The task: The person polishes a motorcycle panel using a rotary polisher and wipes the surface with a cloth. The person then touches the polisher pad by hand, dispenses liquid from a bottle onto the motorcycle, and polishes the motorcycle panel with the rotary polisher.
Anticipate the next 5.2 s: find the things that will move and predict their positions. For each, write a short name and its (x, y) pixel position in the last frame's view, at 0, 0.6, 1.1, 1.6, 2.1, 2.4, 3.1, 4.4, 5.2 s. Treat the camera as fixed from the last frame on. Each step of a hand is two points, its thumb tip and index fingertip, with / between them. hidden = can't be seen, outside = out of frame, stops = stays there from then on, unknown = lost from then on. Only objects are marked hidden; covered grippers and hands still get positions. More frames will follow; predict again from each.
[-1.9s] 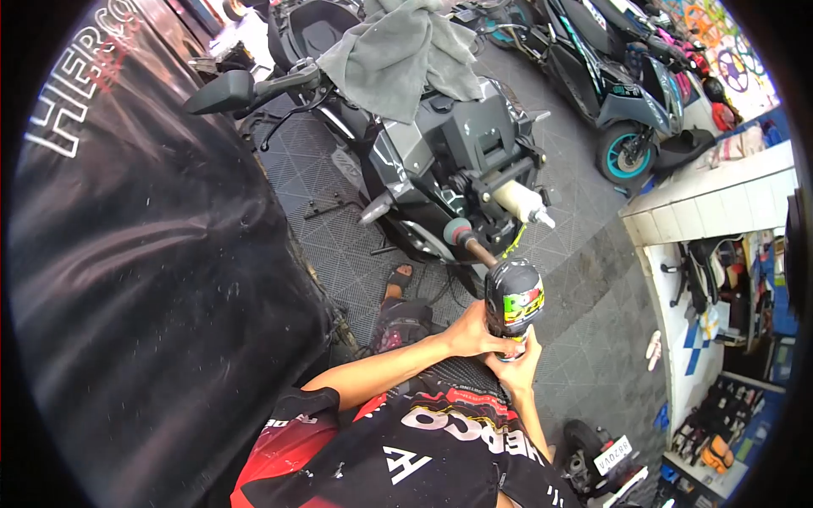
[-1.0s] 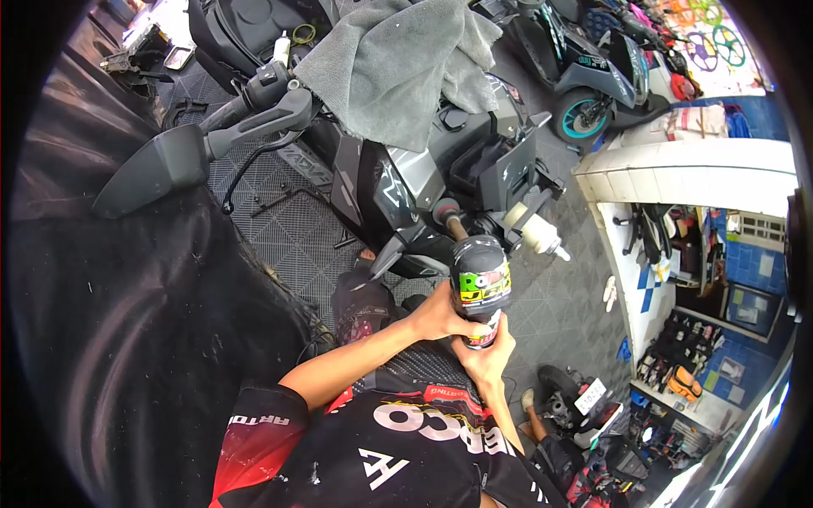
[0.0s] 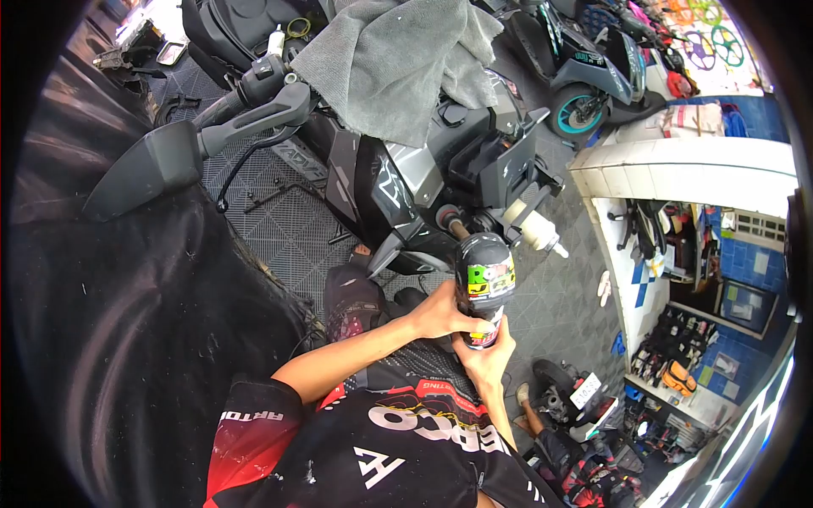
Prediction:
black cordless rotary polisher with stickers: (485, 268) (490, 269) (489, 266) (489, 269) (486, 272) (477, 284) (465, 291) (480, 286) (491, 287)
left hand: (487, 332)/(495, 282) (493, 328)/(499, 303) (493, 325)/(496, 298) (493, 330)/(496, 304) (488, 334)/(487, 298) (472, 341)/(480, 300) (459, 340)/(466, 302) (475, 339)/(484, 302) (489, 337)/(495, 308)
right hand: (457, 333)/(481, 313) (460, 334)/(481, 317) (457, 333)/(477, 311) (458, 337)/(479, 320) (451, 338)/(472, 314) (439, 336)/(467, 313) (424, 337)/(454, 308) (442, 339)/(466, 320) (457, 340)/(476, 324)

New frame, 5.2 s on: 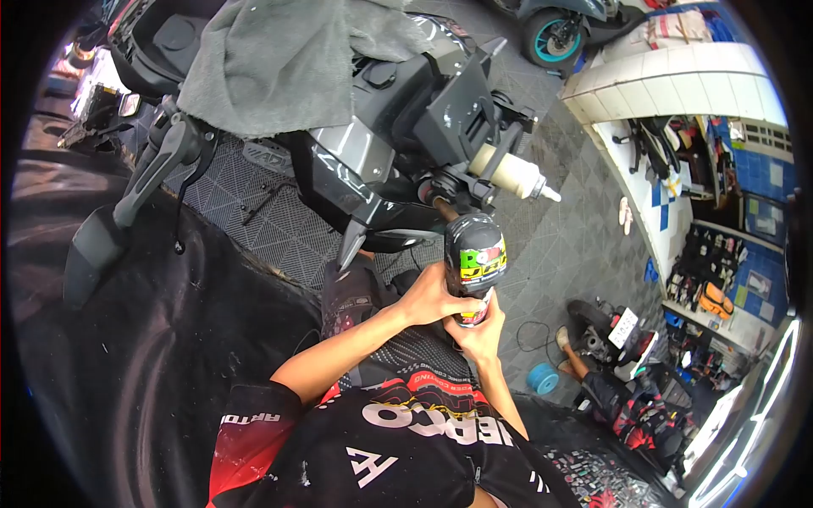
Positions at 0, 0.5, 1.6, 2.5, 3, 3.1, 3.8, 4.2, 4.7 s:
black cordless rotary polisher with stickers: (474, 250) (542, 312) (609, 279) (613, 276) (627, 275) (629, 274) (633, 276) (644, 265) (635, 240)
left hand: (478, 309)/(483, 274) (532, 360)/(536, 325) (620, 309)/(612, 282) (629, 305)/(621, 286) (634, 309)/(627, 288) (634, 310)/(627, 287) (634, 313)/(627, 290) (645, 303)/(641, 277) (645, 278)/(637, 246)
right hand: (448, 316)/(467, 294) (517, 366)/(527, 336) (622, 312)/(618, 289) (616, 309)/(614, 291) (614, 308)/(613, 292) (614, 307)/(614, 290) (613, 307)/(616, 288) (625, 307)/(628, 283) (618, 288)/(614, 254)

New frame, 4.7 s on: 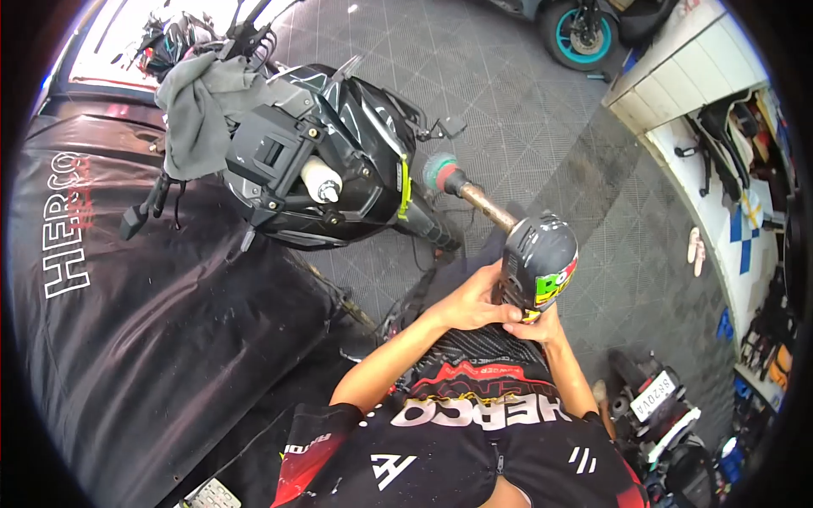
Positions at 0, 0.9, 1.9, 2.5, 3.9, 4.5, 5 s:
black cordless rotary polisher with stickers: (537, 258) (467, 71) (376, 144) (373, 142) (340, 112) (365, 139) (363, 142)
left hand: (521, 320)/(532, 267) (478, 93)/(483, 85) (414, 134)/(387, 129) (407, 134)/(387, 126) (379, 108)/(364, 100) (401, 136)/(387, 128) (404, 137)/(387, 130)
right hand: (506, 330)/(509, 278) (523, 141)/(505, 125) (423, 163)/(396, 151) (417, 170)/(397, 159) (384, 135)/(370, 123) (408, 162)/(391, 152) (408, 160)/(388, 147)

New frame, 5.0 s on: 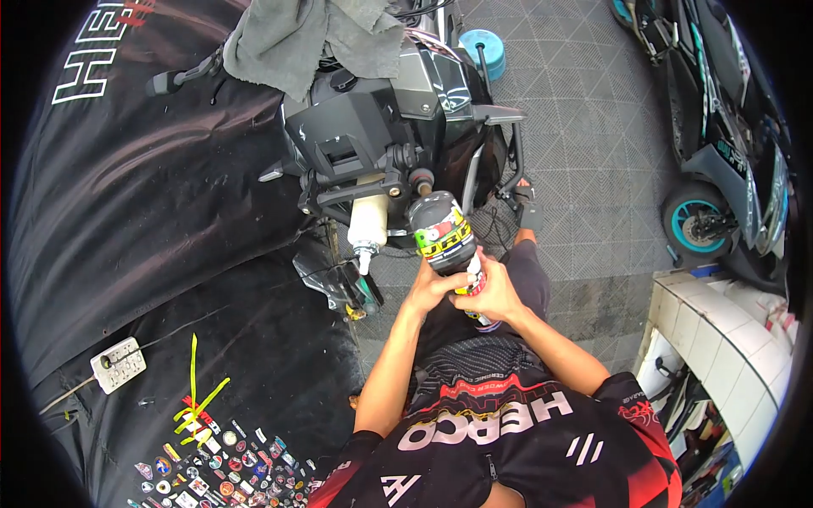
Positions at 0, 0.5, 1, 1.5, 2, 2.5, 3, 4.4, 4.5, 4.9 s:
black cordless rotary polisher with stickers: (441, 230) (445, 225) (448, 213) (445, 191) (452, 181) (475, 179) (484, 175) (454, 201) (459, 202) (453, 234)
left hand: (473, 280)/(470, 239) (476, 275)/(471, 229) (480, 266)/(478, 219) (477, 249)/(481, 206) (480, 241)/(479, 194) (500, 234)/(497, 200) (512, 225)/(507, 200) (476, 258)/(479, 219) (477, 261)/(477, 219) (471, 284)/(472, 244)
right hand: (456, 297)/(456, 252) (460, 293)/(458, 249) (462, 279)/(463, 243) (459, 262)/(461, 225) (457, 259)/(460, 209) (471, 258)/(466, 224) (484, 253)/(476, 223) (458, 276)/(460, 233) (458, 279)/(457, 243) (459, 299)/(456, 267)

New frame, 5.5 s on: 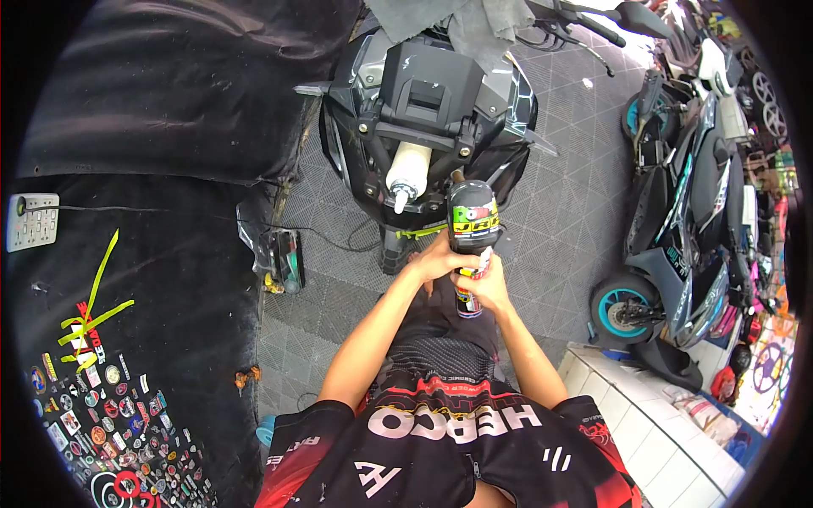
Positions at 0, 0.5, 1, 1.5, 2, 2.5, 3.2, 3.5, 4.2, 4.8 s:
black cordless rotary polisher with stickers: (473, 218) (543, 302) (522, 401) (399, 416) (306, 394) (248, 415) (280, 422) (306, 447) (356, 471) (275, 478)
left hand: (480, 264)/(487, 234) (501, 341)/(516, 321) (439, 401)/(447, 357) (331, 450)/(308, 455) (228, 401)/(211, 387) (237, 399)/(232, 392) (265, 414)/(262, 406) (286, 439)/(280, 434) (332, 463)/(329, 462) outside/(152, 470)
right hand: (454, 275)/(459, 256) (484, 356)/(484, 316) (482, 438)/(470, 396) (388, 451)/(374, 421) (308, 433)/(301, 384) (259, 441)/(254, 418) (290, 448)/(285, 424) (307, 462)/(309, 436) (358, 489)/(356, 464) (282, 494)/(271, 466)

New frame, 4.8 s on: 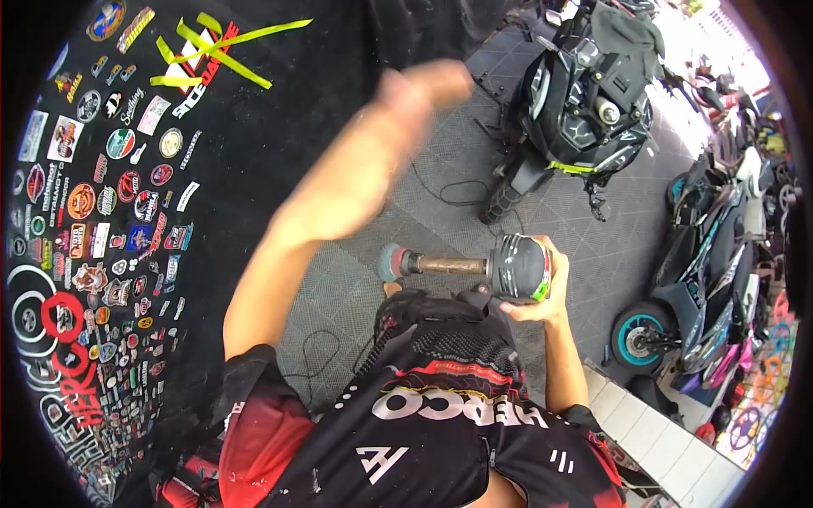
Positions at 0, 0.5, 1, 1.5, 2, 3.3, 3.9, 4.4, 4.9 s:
black cordless rotary polisher with stickers: (511, 268) (364, 278) (369, 261) (458, 247) (545, 265) (560, 201) (477, 153) (490, 188) (499, 253)
left hand: (451, 140)/(464, 76) (286, 166)/(303, 144) (332, 256)/(327, 254) (417, 236)/(412, 222) (509, 257)/(509, 248) (520, 197)/(517, 195) (443, 159)/(442, 159) (461, 181)/(465, 164) (555, 110)/(547, 140)
right hand: (501, 305)/(515, 245) (354, 310)/(375, 252) (353, 291)/(378, 241) (438, 276)/(472, 235) (532, 297)/(553, 256) (541, 216)/(579, 189) (451, 164)/(497, 142) (470, 196)/(502, 187) (481, 269)/(525, 233)

